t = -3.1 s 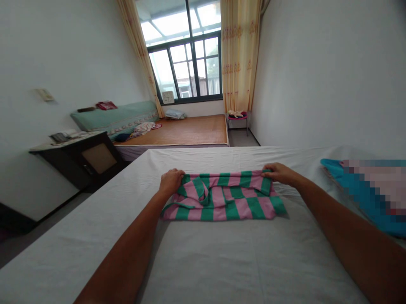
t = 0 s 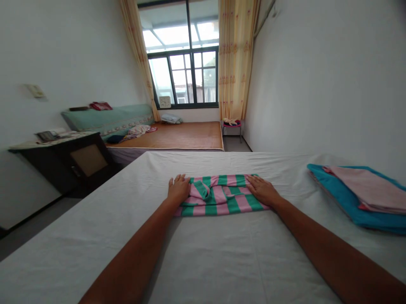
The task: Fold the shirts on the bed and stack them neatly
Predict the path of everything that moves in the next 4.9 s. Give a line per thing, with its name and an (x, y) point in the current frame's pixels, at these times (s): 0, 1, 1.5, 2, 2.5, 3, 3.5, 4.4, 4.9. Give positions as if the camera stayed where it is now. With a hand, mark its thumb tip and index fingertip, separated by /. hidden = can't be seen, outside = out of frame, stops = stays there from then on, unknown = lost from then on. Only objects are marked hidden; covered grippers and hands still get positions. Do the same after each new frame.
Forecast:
pink and green striped shirt: (222, 196) (222, 196) (226, 196) (225, 196) (215, 198) (214, 198) (217, 196) (227, 192) (211, 198)
left hand: (190, 184)/(191, 179) (212, 193)/(212, 185) (212, 194)/(213, 185) (212, 194)/(212, 186) (209, 190)/(212, 186) (209, 187)/(211, 180) (214, 195)/(217, 187) (193, 176)/(197, 176) (191, 173)/(196, 174)
right hand: (248, 186)/(246, 177) (258, 181)/(256, 178) (253, 184)/(263, 189) (256, 183)/(264, 189) (230, 179)/(230, 178) (223, 177)/(221, 178) (232, 185)/(235, 184) (243, 171)/(242, 170) (202, 180)/(201, 179)

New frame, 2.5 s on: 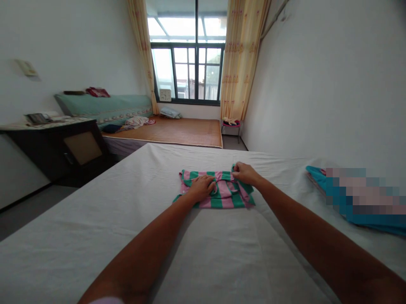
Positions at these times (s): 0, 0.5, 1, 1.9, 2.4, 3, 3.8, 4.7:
pink and green striped shirt: (222, 191) (221, 190) (223, 189) (234, 186) (219, 191) (221, 183) (221, 183) (234, 180)
left hand: (215, 184)/(217, 180) (215, 181)/(217, 174) (220, 188)/(222, 182) (199, 168)/(203, 169) (198, 166)/(202, 167) (235, 208)/(239, 192) (214, 185)/(216, 178) (213, 184)/(214, 178)
right hand: (235, 175)/(235, 173) (229, 172)/(227, 173) (237, 180)/(238, 179) (248, 167)/(247, 166) (209, 174)/(208, 172) (218, 178)/(212, 178) (221, 191)/(218, 181) (239, 179)/(238, 175)

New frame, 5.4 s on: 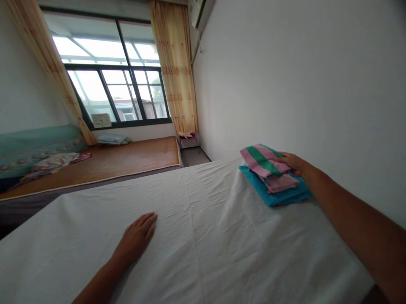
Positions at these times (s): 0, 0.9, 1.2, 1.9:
pink and green striped shirt: (263, 160) (273, 176) stops
right hand: (271, 160)/(269, 155) (220, 213)/(213, 204) (224, 215)/(216, 207) (223, 217)/(215, 207)

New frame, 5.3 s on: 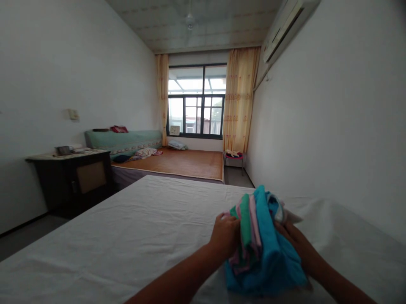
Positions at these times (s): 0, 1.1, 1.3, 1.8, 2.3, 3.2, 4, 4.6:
pink and green striped shirt: (243, 236) (125, 228) (125, 230) (112, 244) (93, 247) stops
turquoise shirt: (270, 245) (168, 232) (169, 233) (165, 238) (162, 232) (166, 228) (154, 225) (154, 225)
pink shirt with coral trim: (255, 228) (134, 246) (133, 247) (128, 256) (128, 256) hidden hidden hidden
beige shirt: (281, 211) (217, 214) (209, 214) (183, 213) (183, 213) (183, 213) (188, 193) (161, 196)
left hand: (241, 231)/(244, 233) (135, 204)/(139, 198) (135, 202)/(139, 200) (134, 201)/(137, 201) (138, 206)/(139, 207) (143, 191)/(146, 192) (189, 255)/(197, 256) (203, 293)/(211, 288)

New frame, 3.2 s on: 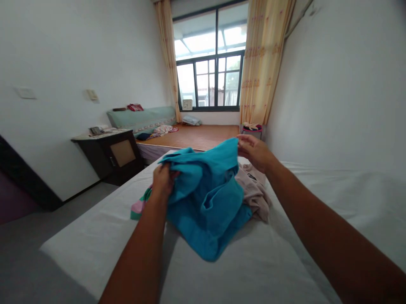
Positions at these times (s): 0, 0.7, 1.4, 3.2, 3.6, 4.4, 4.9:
turquoise shirt: (206, 196) (191, 192) (191, 192) (183, 192) (181, 211) (179, 210) (186, 208)
beige shirt: (254, 191) (228, 164) (203, 166) hidden (196, 186) (217, 170) (215, 152)
maroon and white patterned shirt: (228, 223) (228, 223) (228, 223) (237, 175) (241, 227) stops
left hand: (173, 163)/(176, 164) (231, 219)/(237, 220) (243, 247)/(250, 244) (185, 180)/(195, 175) (231, 221)/(242, 223) (238, 232)/(246, 232) (240, 232)/(246, 232)
right hand: (240, 141)/(238, 139) (234, 145)/(228, 140) (221, 141)/(213, 140) (244, 147)/(246, 150) (224, 164)/(222, 163) (237, 126)/(236, 135) (236, 134)/(231, 137)

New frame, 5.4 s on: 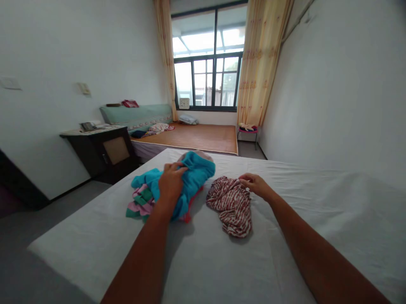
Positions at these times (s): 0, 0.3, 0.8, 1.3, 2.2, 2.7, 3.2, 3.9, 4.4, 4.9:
turquoise shirt: (184, 182) (173, 179) (169, 193) (173, 168) (170, 179) (170, 179) (170, 179) (170, 179) (169, 178) (156, 176)
pink shirt with coral trim: (190, 208) (190, 208) (190, 208) (190, 208) (190, 208) (190, 208) (190, 208) (190, 208) (186, 196) (181, 207)
maroon and white patterned shirt: (231, 204) (230, 205) (236, 211) (236, 202) (272, 186) (249, 196) (265, 196) (262, 197) hidden hidden
left hand: (182, 175)/(189, 171) (159, 173)/(160, 163) (217, 204)/(223, 192) (170, 171)/(163, 159) (223, 178)/(223, 180) (236, 193)/(236, 188) (227, 187)/(231, 186) (228, 180)/(228, 180) (203, 190)/(210, 190) (188, 181)/(193, 181)
right hand: (241, 180)/(240, 181) (232, 192)/(231, 190) (237, 198)/(236, 198) (247, 179)/(246, 179) (308, 143)/(310, 141) (267, 205)/(262, 196) (315, 182)/(316, 182) (304, 188)/(300, 182) unknown

